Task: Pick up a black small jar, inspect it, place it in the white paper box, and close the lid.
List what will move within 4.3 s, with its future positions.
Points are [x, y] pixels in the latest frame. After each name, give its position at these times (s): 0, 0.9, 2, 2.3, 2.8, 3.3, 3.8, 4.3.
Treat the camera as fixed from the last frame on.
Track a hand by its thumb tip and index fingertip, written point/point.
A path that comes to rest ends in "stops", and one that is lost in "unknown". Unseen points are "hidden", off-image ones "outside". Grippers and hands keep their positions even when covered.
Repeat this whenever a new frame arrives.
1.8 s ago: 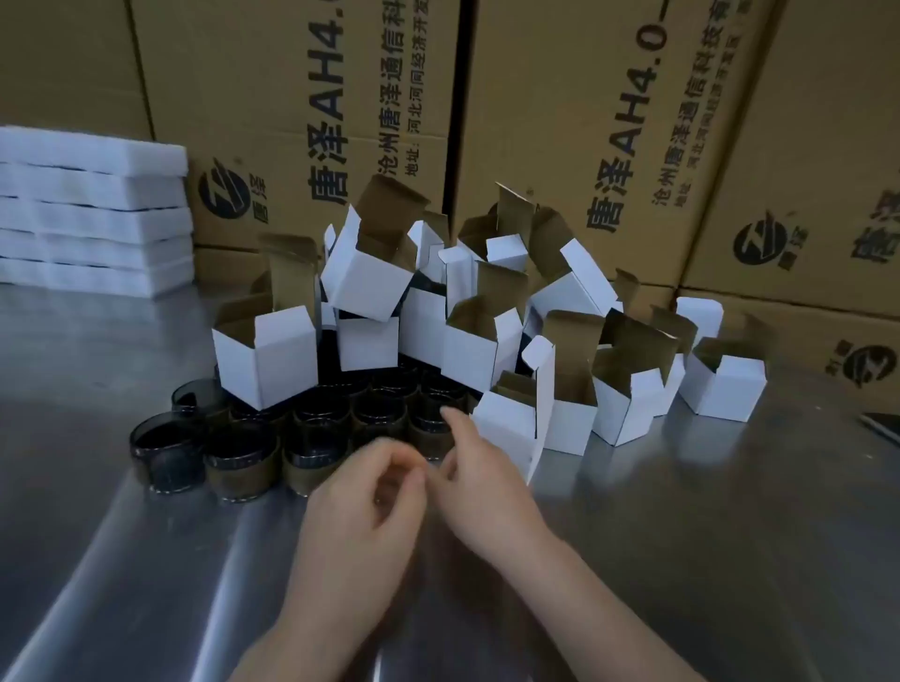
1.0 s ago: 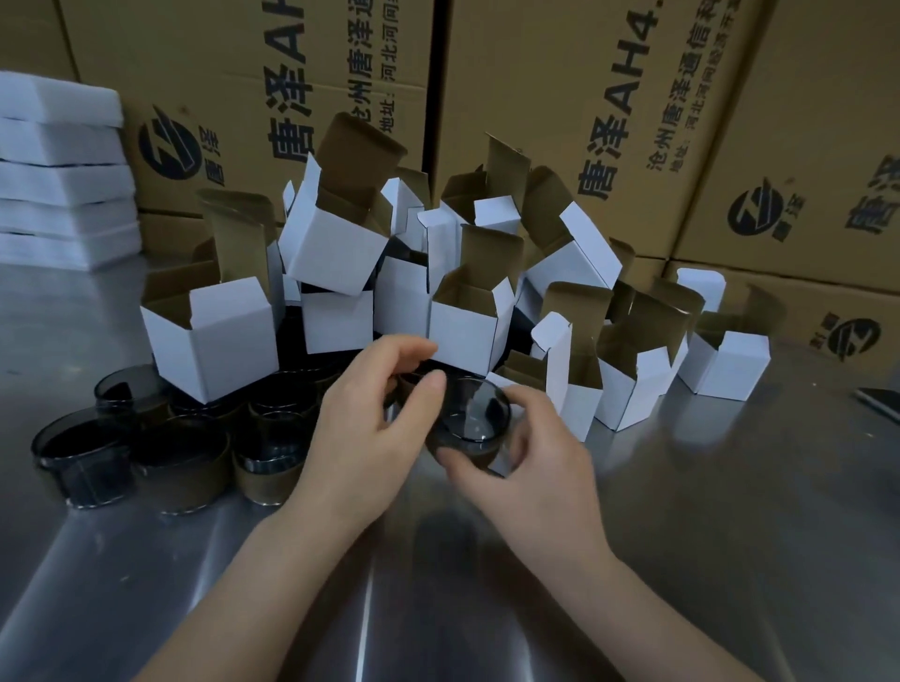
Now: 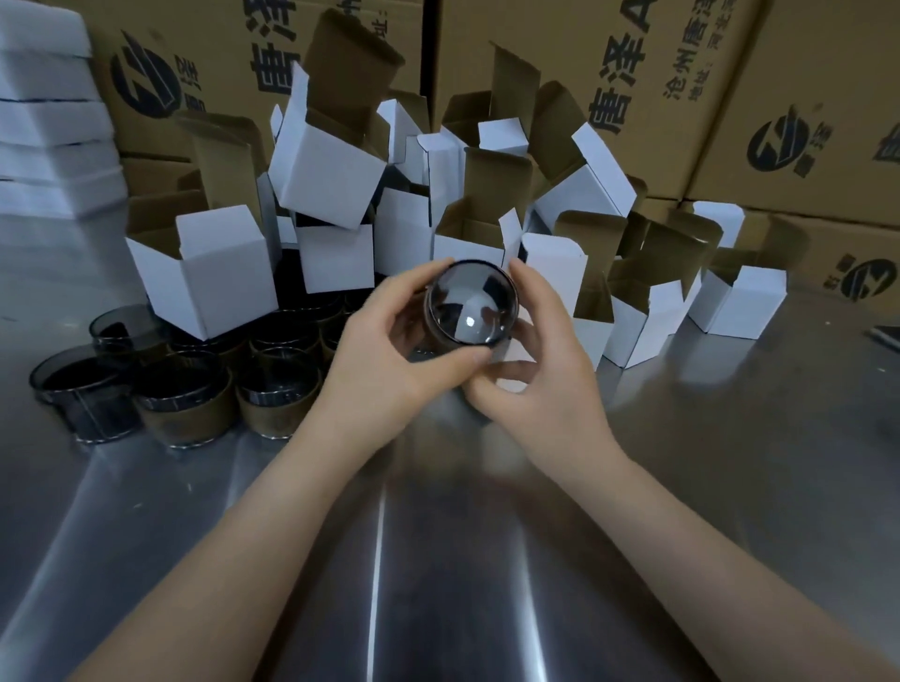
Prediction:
dark glass jar with brown band: [470, 305] [486, 308] [492, 323] [491, 318] [465, 311] [460, 291] [488, 309] [474, 285]
left hand: [483, 358]/[455, 266] [497, 361]/[469, 271] [467, 381]/[483, 267] [497, 370]/[472, 263] [485, 359]/[456, 261] [497, 346]/[435, 266] [506, 363]/[468, 254] [427, 274]/[452, 278]
right hand: [458, 361]/[498, 261] [458, 358]/[528, 277] [465, 363]/[537, 239] [463, 364]/[542, 242] [504, 316]/[537, 261] [510, 299]/[473, 291] [530, 292]/[511, 276] [507, 316]/[496, 277]

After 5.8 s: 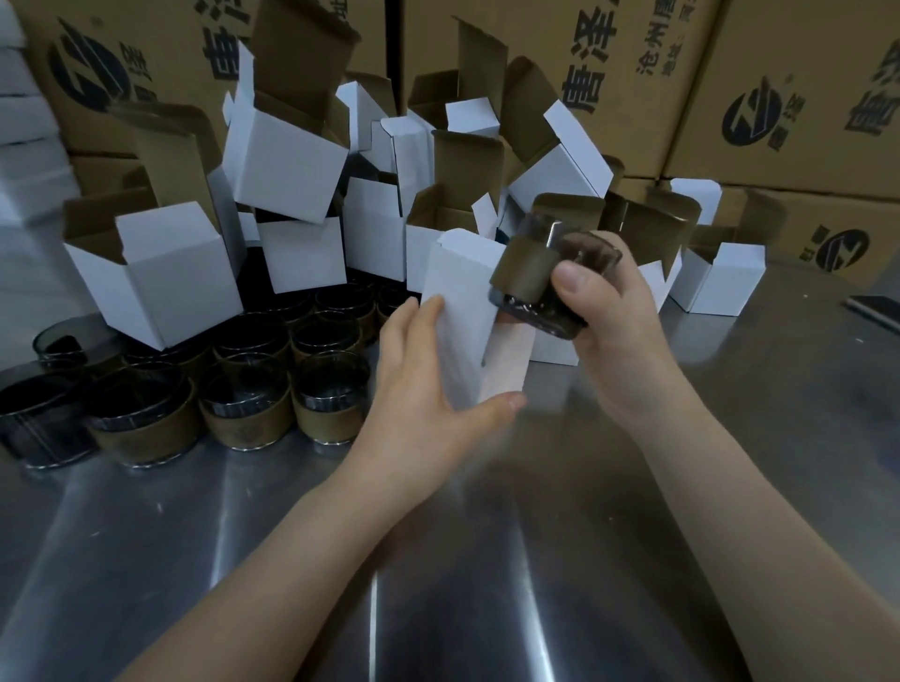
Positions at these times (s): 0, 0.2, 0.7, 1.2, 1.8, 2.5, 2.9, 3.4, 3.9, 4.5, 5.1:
dark glass jar with brown band: [551, 276] [516, 305] [577, 246] [513, 286] [510, 301] [490, 350] [505, 360] [506, 365] [503, 365] [477, 373] [477, 373]
small white paper box: [481, 352] [474, 381] [473, 391] [479, 396] [473, 392] [491, 409] [496, 396] [497, 400] [504, 408] [481, 400] [474, 398]
left hand: [521, 395]/[439, 286] [523, 390]/[443, 284] [484, 367]/[399, 260] [451, 352]/[436, 302] [426, 374]/[445, 292] [477, 385]/[473, 286] [509, 401]/[501, 290] [519, 402]/[511, 296] [506, 393]/[493, 300] [432, 342]/[453, 290] [452, 362]/[425, 273]
right hand: [546, 281]/[543, 252] [514, 314]/[517, 272] [586, 236]/[521, 214] [502, 303]/[520, 227] [489, 318]/[520, 259] [466, 375]/[494, 325] [502, 393]/[499, 333] [498, 396]/[495, 333] [487, 393]/[488, 337] [516, 300]/[512, 275] [515, 261]/[523, 264]

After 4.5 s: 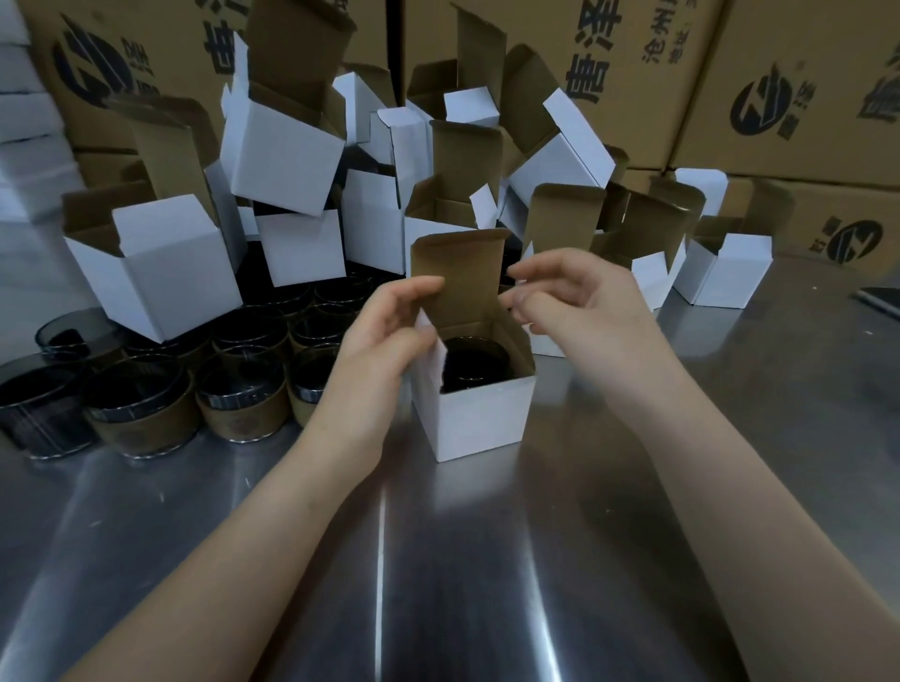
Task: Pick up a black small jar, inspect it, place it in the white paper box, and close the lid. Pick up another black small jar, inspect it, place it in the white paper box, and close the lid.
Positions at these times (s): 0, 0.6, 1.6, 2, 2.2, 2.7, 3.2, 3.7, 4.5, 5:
small white paper box: [475, 391] [468, 389] [470, 386] [469, 386] [468, 387] [468, 383] [480, 376] [581, 384] [773, 333] [775, 329]
left hand: [428, 334]/[449, 281] [449, 354]/[420, 265] [464, 354]/[482, 322] [462, 365]/[484, 331] [465, 367]/[485, 333] [470, 385]/[489, 345] [455, 372]/[489, 346] [461, 372]/[487, 374] [465, 393]/[493, 400] [466, 392]/[492, 399]
right hand: [513, 291]/[508, 266] [511, 251]/[519, 254] [482, 324]/[477, 314] [480, 339]/[475, 327] [480, 338]/[476, 329] [482, 350]/[478, 353] [457, 386]/[469, 341] [554, 380]/[562, 333] [763, 330]/[795, 311] [558, 284]/[537, 269]

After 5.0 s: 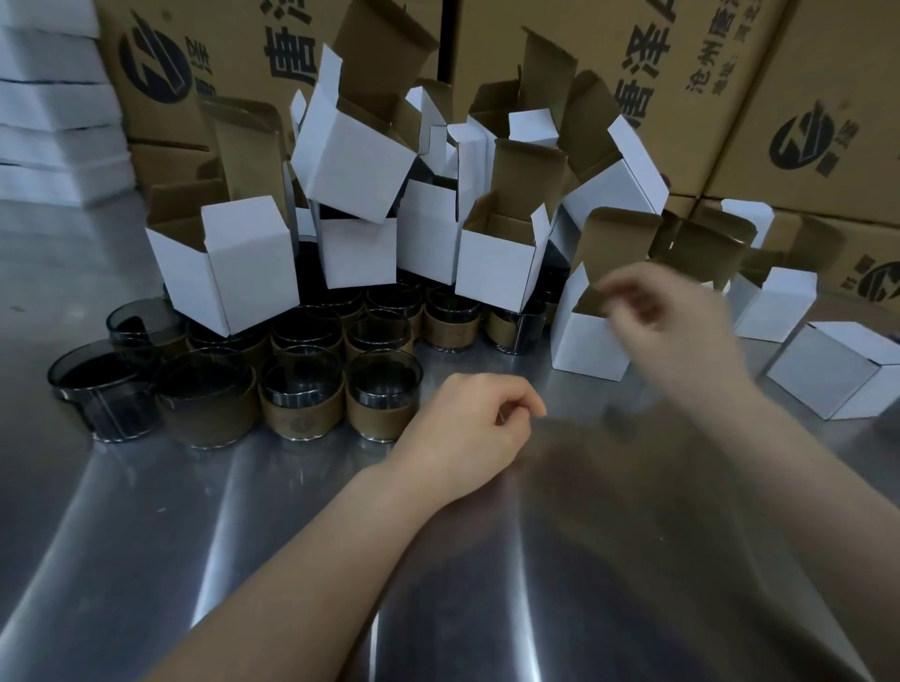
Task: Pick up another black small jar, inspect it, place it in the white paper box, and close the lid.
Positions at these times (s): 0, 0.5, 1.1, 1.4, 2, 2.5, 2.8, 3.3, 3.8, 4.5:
dark glass jar with brown band: [450, 319] [454, 326] [497, 358] [502, 351] [515, 335] [522, 329] [509, 322] [533, 332] [529, 328] [531, 321]
left hand: [519, 407]/[545, 416] [498, 399]/[516, 399] [524, 393]/[439, 314] [523, 391]/[496, 326] [524, 387]/[492, 290] [555, 384]/[502, 302] [566, 370]/[501, 307] [563, 381]/[508, 293] [534, 391]/[506, 300] [522, 383]/[499, 294]
right hand: [617, 307]/[596, 291] [463, 334]/[460, 316] [496, 372]/[514, 360] [500, 382]/[523, 296] [506, 384]/[515, 292] [511, 380]/[521, 292] [534, 349]/[507, 293] [535, 365]/[545, 275] [511, 378]/[546, 262] [512, 374]/[555, 254]

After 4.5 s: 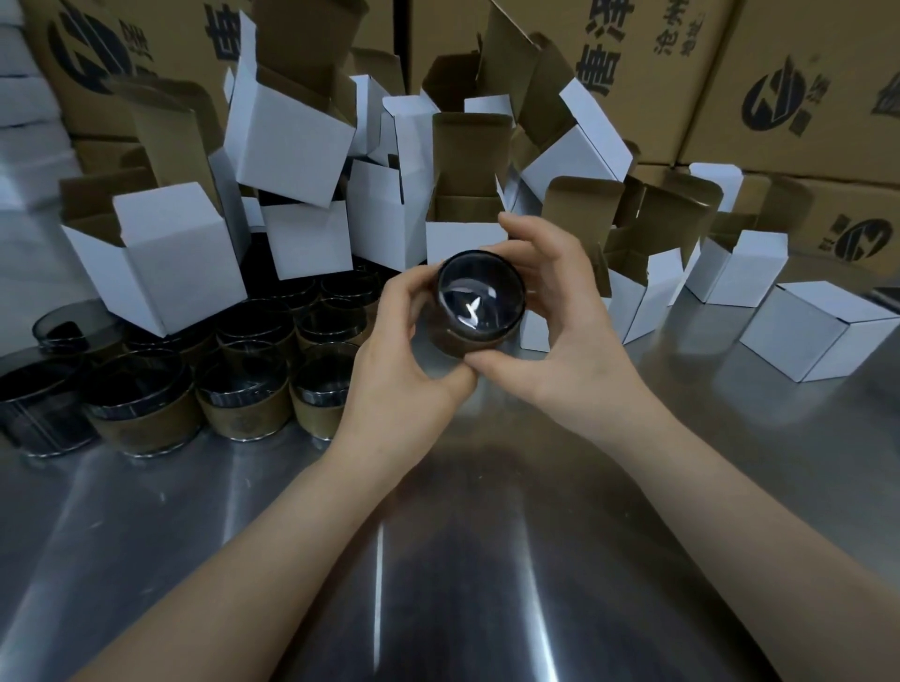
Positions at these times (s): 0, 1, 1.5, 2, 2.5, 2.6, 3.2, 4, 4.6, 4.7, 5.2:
dark glass jar with brown band: [477, 300] [480, 320] [465, 317] [483, 305] [467, 309] [466, 315] [489, 319] [532, 324] [499, 337] [495, 341] [520, 291]
small white paper box: [579, 291] [579, 291] [579, 291] [579, 291] [579, 291] [579, 291] [579, 291] [555, 277] [513, 337] [505, 345] [504, 380]
left hand: [478, 366]/[447, 273] [479, 326]/[417, 243] [489, 328]/[438, 253] [472, 327]/[464, 286] [477, 316]/[440, 281] [485, 318]/[443, 277] [467, 319]/[461, 280] [445, 363]/[473, 330] [532, 402]/[471, 273] [526, 395]/[479, 288] [513, 389]/[473, 293]
right hand: [463, 357]/[498, 226] [494, 317]/[466, 304] [502, 294]/[448, 296] [516, 274]/[451, 293] [494, 298]/[476, 277] [492, 314]/[474, 278] [487, 317]/[466, 304] [494, 346]/[524, 291] [477, 369]/[484, 294] [473, 374]/[476, 296] [493, 319]/[513, 232]

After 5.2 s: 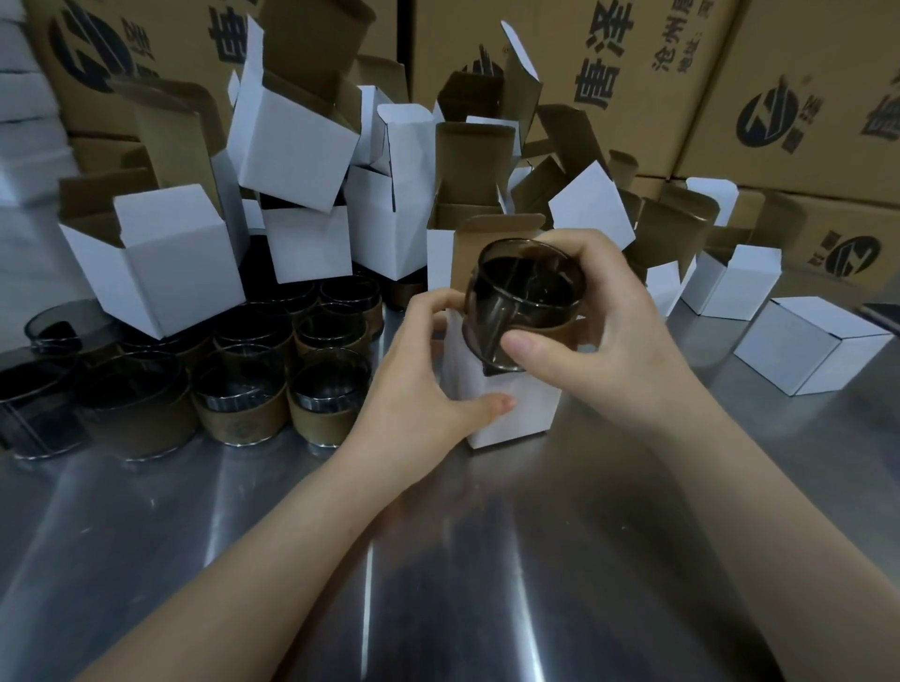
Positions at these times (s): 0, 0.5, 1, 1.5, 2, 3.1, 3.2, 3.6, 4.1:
dark glass jar with brown band: [523, 302] [531, 307] [513, 331] [561, 337] [560, 334] [492, 355] [492, 355] [492, 355] hidden
small white paper box: [503, 389] [501, 383] [498, 376] [514, 360] [512, 360] [490, 382] stops
left hand: [512, 398]/[473, 301] [516, 400]/[457, 320] [521, 407]/[488, 310] [532, 423]/[537, 304] [530, 415]/[535, 295] [470, 353]/[460, 303] [468, 356]/[431, 271] [476, 353]/[462, 294] [482, 355]/[496, 329]
right hand: [494, 329]/[516, 243] [505, 337]/[539, 251] [493, 358]/[511, 291] [520, 385]/[522, 308] [517, 384]/[516, 303] [512, 306]/[535, 230] [516, 280]/[539, 213] [529, 299]/[521, 294] [513, 346]/[508, 331]

